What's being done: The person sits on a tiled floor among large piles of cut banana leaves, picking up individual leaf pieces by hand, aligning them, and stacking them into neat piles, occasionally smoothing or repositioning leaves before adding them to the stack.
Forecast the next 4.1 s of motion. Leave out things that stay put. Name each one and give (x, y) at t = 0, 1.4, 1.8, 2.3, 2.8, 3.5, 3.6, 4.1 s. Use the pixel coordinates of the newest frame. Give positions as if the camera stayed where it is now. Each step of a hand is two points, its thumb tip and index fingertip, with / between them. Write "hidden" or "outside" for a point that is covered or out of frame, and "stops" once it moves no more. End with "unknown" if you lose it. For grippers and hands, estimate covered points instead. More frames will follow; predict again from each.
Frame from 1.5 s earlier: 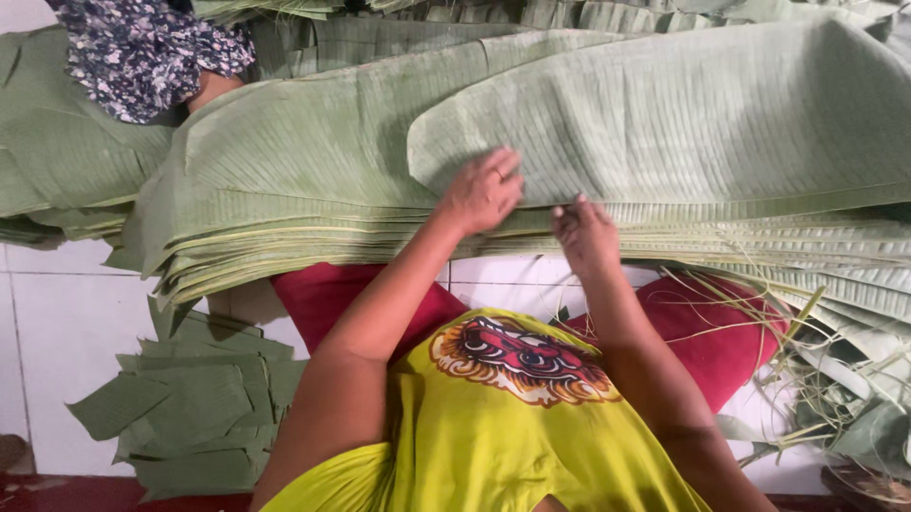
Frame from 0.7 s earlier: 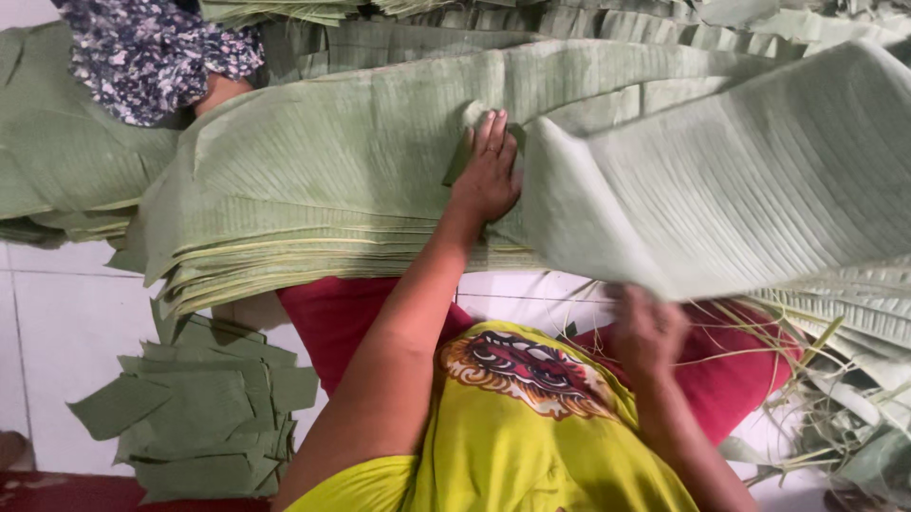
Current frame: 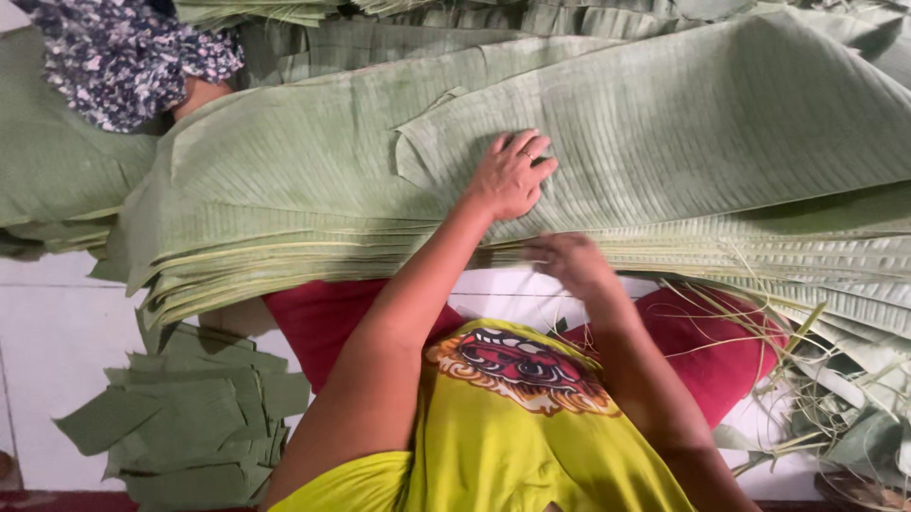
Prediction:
long banana leaf: (669, 128) (662, 108) (706, 103) (750, 174) (625, 107) (701, 98) (703, 105) (738, 152)
left hand: (537, 184)/(552, 162) (537, 176)/(549, 152) (539, 179)/(549, 150) (540, 178)/(539, 140) (533, 171)/(536, 139) (545, 177)/(557, 146) (550, 175)/(554, 139) (529, 161)/(532, 135)
right hand: (556, 231)/(545, 233) (556, 228)/(550, 234) (636, 205)/(628, 200) (745, 293)/(740, 281) (534, 244)/(529, 250) (659, 195)/(654, 199) (660, 206)/(655, 206) (719, 284)/(716, 285)

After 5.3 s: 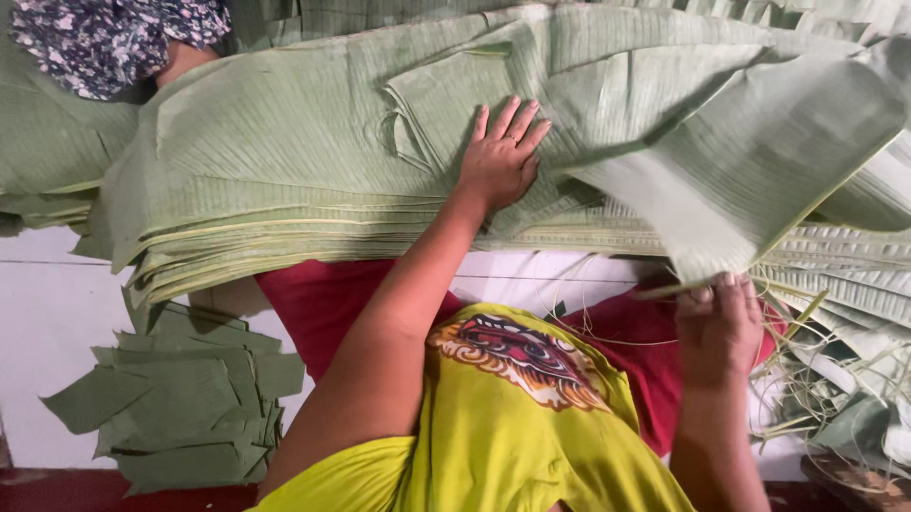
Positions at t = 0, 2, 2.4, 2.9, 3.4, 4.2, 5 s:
long banana leaf: (754, 156) (731, 163) (550, 133) (550, 118) (722, 278) hidden hidden
bunch of square leaf sheets: (491, 142) (491, 142) (491, 142) (491, 142) (491, 142) (513, 137) (652, 91)
left hand: (532, 160)/(545, 123) (522, 95)/(533, 65) (550, 163)/(557, 141) (539, 174)/(551, 149) (542, 161)/(550, 120) (460, 152)/(445, 123) (534, 139)/(528, 88)
right hand: (714, 271)/(714, 289) (667, 270)/(666, 277) (536, 224)/(531, 228) (580, 168)/(580, 166) (738, 340)/(734, 334) (594, 173)/(613, 148) (678, 189)/(682, 178)

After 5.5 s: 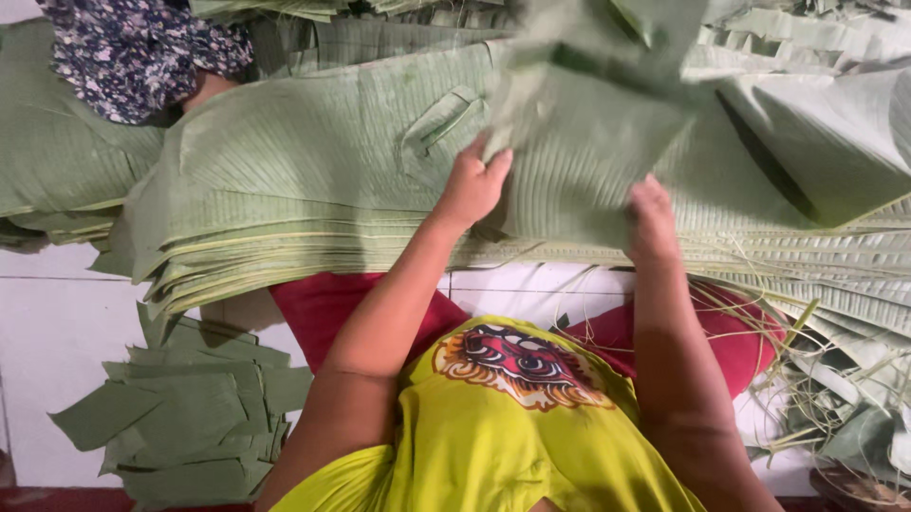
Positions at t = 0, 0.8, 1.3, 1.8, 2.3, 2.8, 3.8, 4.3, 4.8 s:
long curled banana leaf: (797, 156) (797, 156) (797, 156) (797, 156) (797, 156) (797, 156) (762, 154) (736, 145) (708, 159)
bunch of square leaf sheets: (591, 135) (519, 133) (581, 153) outside outside hidden hidden hidden hidden
bunch of small leaf pieces: (441, 142) (441, 142) (441, 142) (441, 142) (441, 142) (483, 164) (497, 180) (491, 183) (515, 182)
left hand: (505, 156)/(506, 136) (488, 162)/(495, 156) (517, 200)/(515, 184) (464, 204)/(452, 178) (426, 187)/(390, 150) (438, 162)/(421, 132) (551, 191)/(569, 173) (546, 205)/(562, 180) (525, 134)/(529, 101)
right hand: (653, 178)/(632, 161) (899, 297)/(895, 291) (631, 224)/(637, 210) outside (680, 105)/(681, 93) (540, 178)/(547, 174) (606, 240)/(588, 242) (631, 249)/(624, 251) (625, 291)/(627, 282)

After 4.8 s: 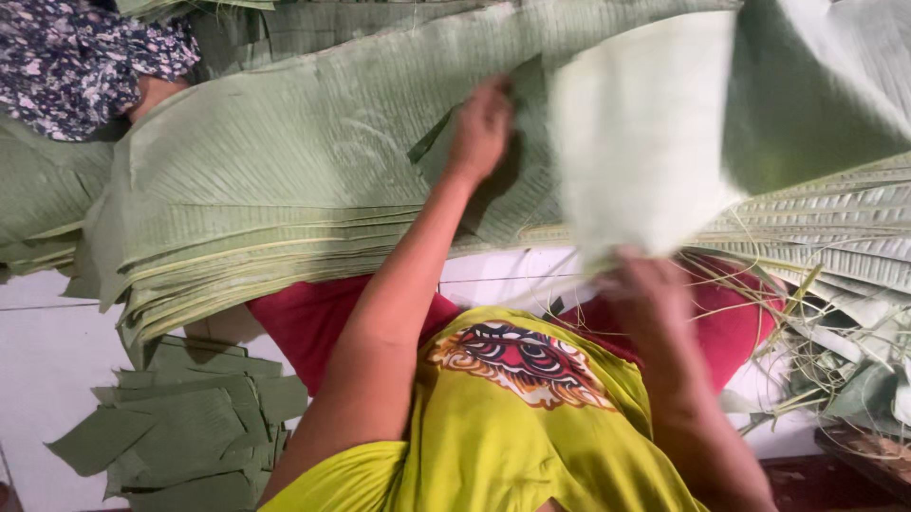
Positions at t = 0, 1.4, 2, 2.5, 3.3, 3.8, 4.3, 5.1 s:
long curled banana leaf: (697, 128) (665, 106) (672, 118) (641, 100) (681, 101) (631, 115) (621, 104) (697, 87)
bunch of small leaf pieces: (498, 164) (468, 178) (468, 178) hidden hidden hidden hidden hidden
left hand: (506, 110)/(508, 74) (552, 203)/(567, 183) (509, 53)/(495, 7) (532, 162)/(541, 124) (562, 198)/(580, 172) (495, 72)/(483, 23) (538, 175)/(548, 133) (558, 191)/(572, 143)
right hand: (620, 266)/(621, 258) (608, 207)/(600, 217) (554, 274)/(547, 286) (626, 317)/(618, 306) (675, 207)/(670, 220) (542, 266)/(536, 270) (631, 306)/(624, 294) (660, 218)/(655, 213)

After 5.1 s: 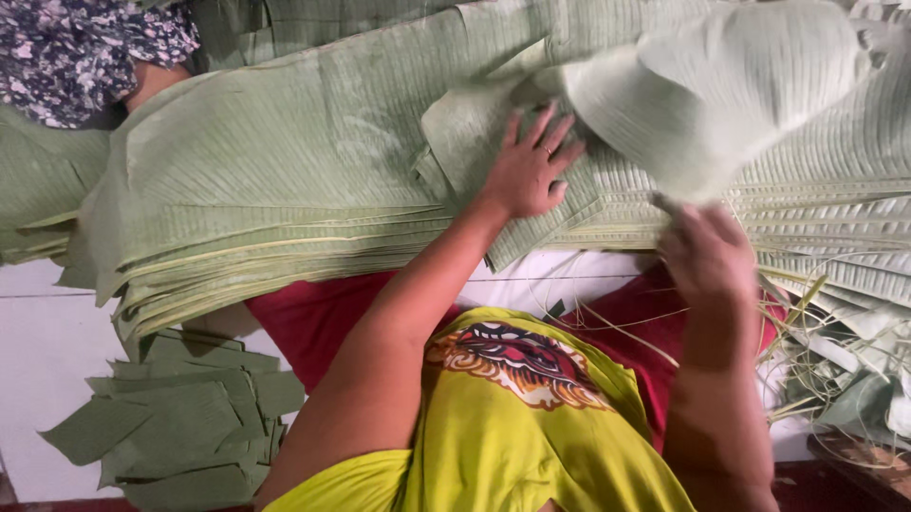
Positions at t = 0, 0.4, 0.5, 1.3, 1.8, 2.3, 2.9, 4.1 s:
long curled banana leaf: (719, 92) (673, 107) (670, 107) (616, 135) (565, 131) (542, 124) (532, 111) hidden
narrow rectangular leaf piece: hidden (569, 130) (542, 122) (275, 116) stops
left hand: (563, 188)/(580, 139) (560, 138)/(565, 111) (540, 115)/(540, 109) (219, 80)/(129, 62) (552, 149)/(570, 102) (538, 161)/(554, 119) (544, 178)/(556, 153) (466, 211)/(452, 217)
right hand: (667, 221)/(662, 216) (571, 249)/(565, 262) (534, 248)/(536, 270) (532, 224)/(514, 227) (504, 247)/(499, 260) (510, 295)/(511, 300) (679, 170)/(679, 156) (568, 144)/(586, 137)

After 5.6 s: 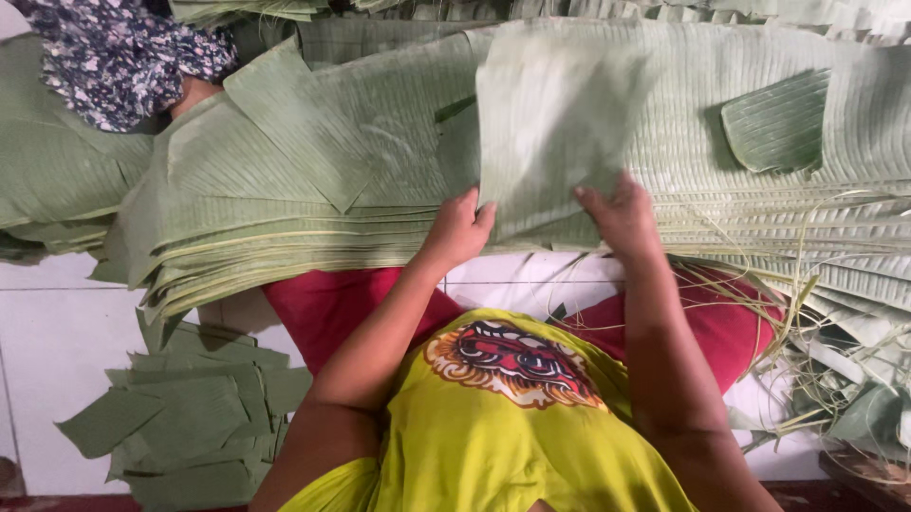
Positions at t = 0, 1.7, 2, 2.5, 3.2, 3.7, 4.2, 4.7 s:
bunch of small leaf pieces: (458, 142) (458, 142) (458, 142) (501, 184) (610, 162) outside outside outside
dark green leaf tip piece: (777, 124) (777, 124) (777, 124) (777, 124) (777, 124) (777, 124) (777, 124) (776, 155)
left hand: (492, 205)/(490, 192) (396, 433)/(378, 429) (406, 410)/(389, 411) (441, 207)/(418, 193) (437, 180)/(433, 163) (429, 208)/(424, 185) (414, 232)/(409, 209) (422, 217)/(416, 196)

